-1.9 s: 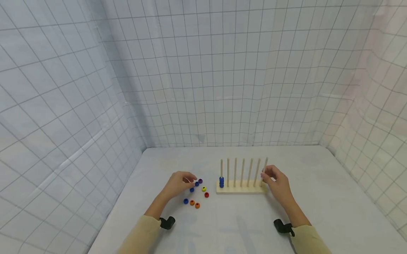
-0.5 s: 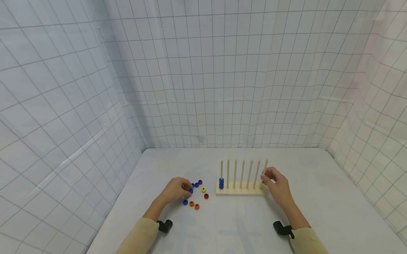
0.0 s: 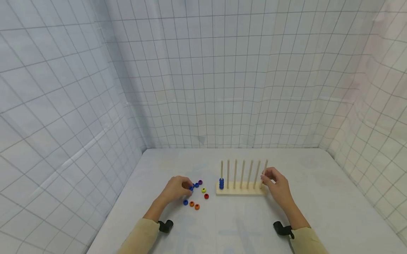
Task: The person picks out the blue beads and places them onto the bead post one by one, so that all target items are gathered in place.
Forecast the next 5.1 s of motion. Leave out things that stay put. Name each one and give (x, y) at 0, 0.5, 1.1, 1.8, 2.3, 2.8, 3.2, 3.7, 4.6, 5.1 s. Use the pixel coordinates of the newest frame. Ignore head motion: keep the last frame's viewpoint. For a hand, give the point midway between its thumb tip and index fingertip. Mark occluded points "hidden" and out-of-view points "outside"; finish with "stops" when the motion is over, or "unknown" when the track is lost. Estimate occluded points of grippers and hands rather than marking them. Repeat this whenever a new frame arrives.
blue bead: (191, 188) (192, 186) (196, 181) (201, 175) (204, 171) (210, 167) (216, 163) (220, 160) stops
left hand: (186, 190) (187, 187) (191, 182) (196, 176) (199, 172) (205, 167) (211, 163) (215, 161) stops

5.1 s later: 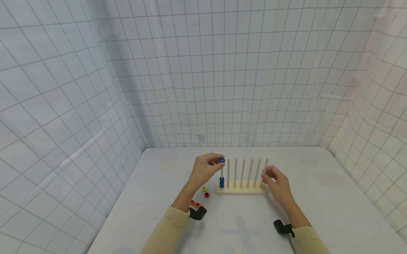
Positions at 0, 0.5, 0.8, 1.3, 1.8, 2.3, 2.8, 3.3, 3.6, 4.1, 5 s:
blue bead: (223, 160) (223, 162) (223, 162) (223, 163) (223, 165) (222, 166) (222, 168) (223, 169) (223, 170) (222, 171) (222, 176)
left hand: (218, 161) (218, 161) (218, 162) (217, 163) (217, 165) (217, 166) (217, 167) (217, 169) (217, 170) (217, 172) (217, 175)

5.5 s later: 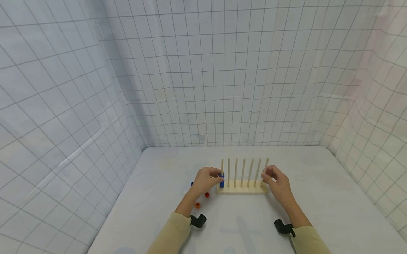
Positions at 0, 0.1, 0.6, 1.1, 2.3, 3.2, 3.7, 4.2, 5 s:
blue bead: (192, 183) (192, 183) (192, 183) (192, 183) (192, 183) (192, 184) (192, 183) (191, 179) (194, 172)
left hand: (217, 176) (217, 177) (217, 176) (211, 173) (188, 177) (187, 184) (188, 184) (186, 180) (190, 172)

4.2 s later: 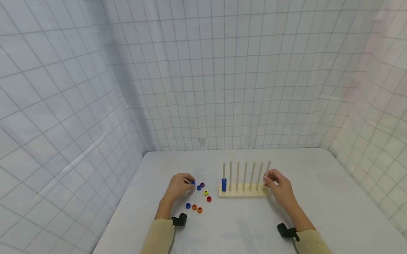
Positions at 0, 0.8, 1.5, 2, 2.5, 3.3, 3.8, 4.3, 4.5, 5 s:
blue bead: (193, 183) (197, 175) (200, 173) (204, 171) (205, 169) (213, 165) (216, 164) (219, 164) (221, 163) (223, 162)
left hand: (188, 184) (192, 175) (196, 173) (199, 171) (200, 169) (208, 166) (211, 164) (214, 164) (216, 163) (218, 163)

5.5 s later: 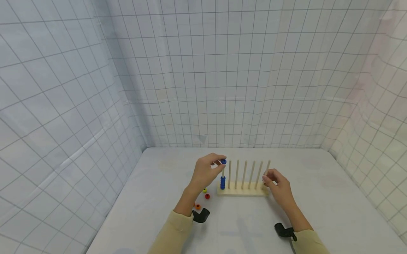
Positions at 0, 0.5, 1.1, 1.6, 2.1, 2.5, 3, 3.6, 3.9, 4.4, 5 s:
blue bead: (224, 162) (224, 162) (224, 162) (224, 163) (224, 164) (224, 165) (223, 166) (224, 167) (224, 168) stops
left hand: (219, 162) (219, 162) (219, 162) (219, 163) (219, 164) (219, 165) (219, 166) (219, 167) (219, 168) (219, 170) (219, 171)

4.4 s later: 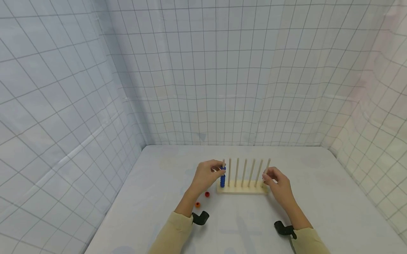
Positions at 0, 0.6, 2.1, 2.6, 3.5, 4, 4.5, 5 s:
left hand: (219, 168) (219, 170) (218, 174) (217, 171) (204, 171) (196, 179) (191, 182) (192, 183)

